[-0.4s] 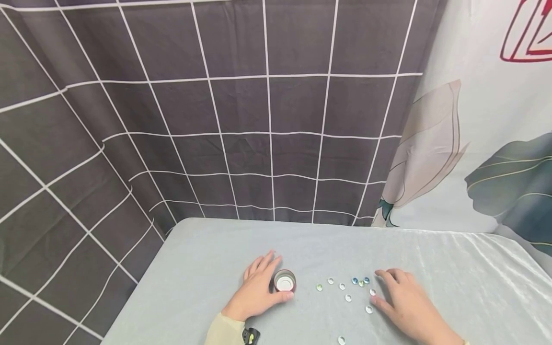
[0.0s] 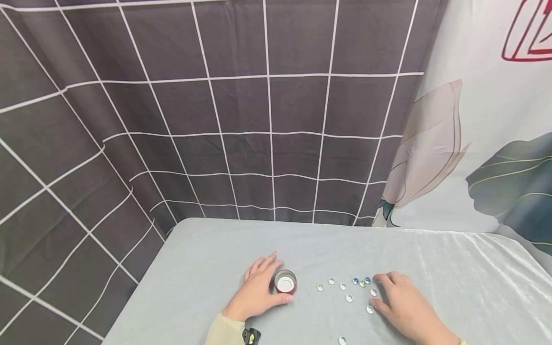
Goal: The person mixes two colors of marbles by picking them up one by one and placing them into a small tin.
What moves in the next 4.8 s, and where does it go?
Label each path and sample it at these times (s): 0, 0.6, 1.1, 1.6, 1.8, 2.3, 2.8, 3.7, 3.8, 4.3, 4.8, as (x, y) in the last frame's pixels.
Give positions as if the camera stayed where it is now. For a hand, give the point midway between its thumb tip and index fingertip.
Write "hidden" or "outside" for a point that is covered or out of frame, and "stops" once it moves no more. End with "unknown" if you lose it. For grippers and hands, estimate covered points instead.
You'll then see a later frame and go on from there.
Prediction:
clear glass marble: (373, 292) (373, 292) (373, 292) (373, 292) (373, 292) (374, 291) (375, 290) (368, 285) (367, 284) (360, 281) (351, 279)
right hand: (376, 291) (374, 295) (376, 296) (377, 296) (377, 296) (377, 296) (378, 294) (372, 289) (371, 288) (362, 284) (354, 281)

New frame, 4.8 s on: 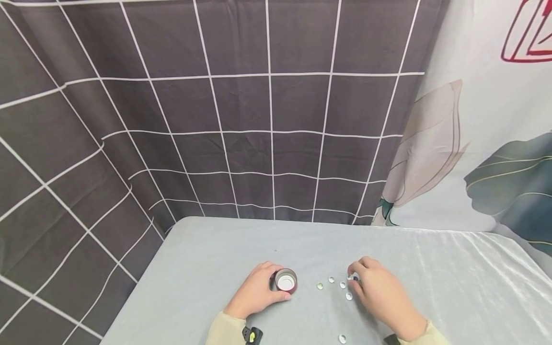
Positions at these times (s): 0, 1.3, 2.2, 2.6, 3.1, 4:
clear glass marble: (351, 278) (322, 279) (305, 278) (298, 278) (293, 277) (290, 279)
right hand: (354, 280) (324, 282) (306, 281) (301, 280) (296, 280) (294, 280)

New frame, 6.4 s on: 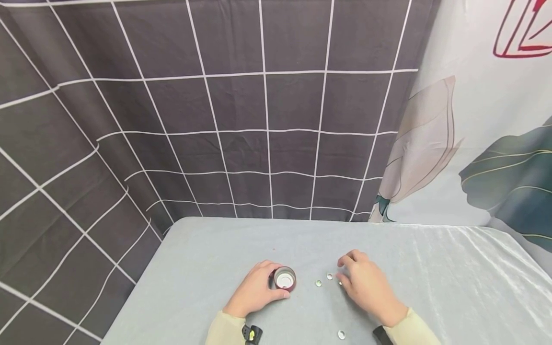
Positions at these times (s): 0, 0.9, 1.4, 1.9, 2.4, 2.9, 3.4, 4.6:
right hand: (342, 273) (361, 273) (366, 275) stops

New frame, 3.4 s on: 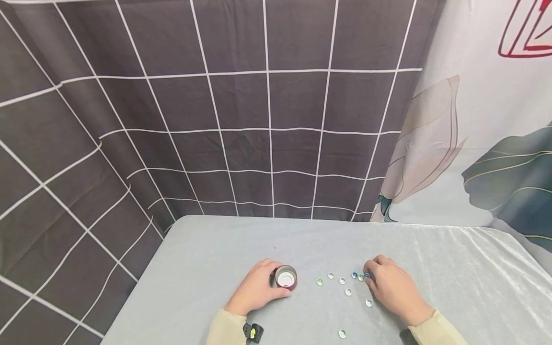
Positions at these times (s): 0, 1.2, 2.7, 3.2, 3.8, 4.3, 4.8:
blue glass marble: (367, 274) (365, 272) (317, 266) (303, 268) (293, 272) (290, 274) (289, 279)
right hand: (370, 280) (368, 277) (320, 269) (306, 272) (295, 275) stops

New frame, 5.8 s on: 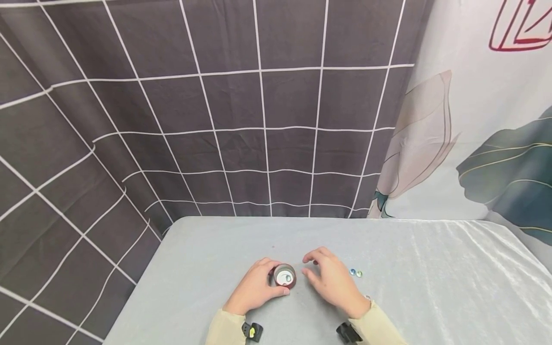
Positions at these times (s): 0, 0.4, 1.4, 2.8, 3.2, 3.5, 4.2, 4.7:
right hand: (307, 268) (319, 266) (355, 268) (363, 275) stops

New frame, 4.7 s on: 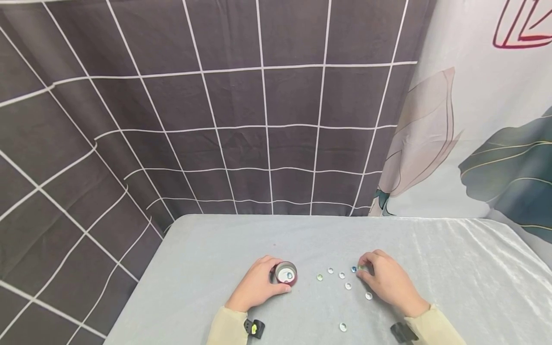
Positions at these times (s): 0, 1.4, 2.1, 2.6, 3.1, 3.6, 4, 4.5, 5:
yellow-green glass marble: (359, 267) (339, 263) (326, 264) (318, 265) (309, 266) (302, 269) (296, 271) (292, 273) (288, 273)
right hand: (363, 272) (343, 266) (331, 267) (323, 269) (313, 271) (306, 273) (298, 275) (295, 276) (293, 276)

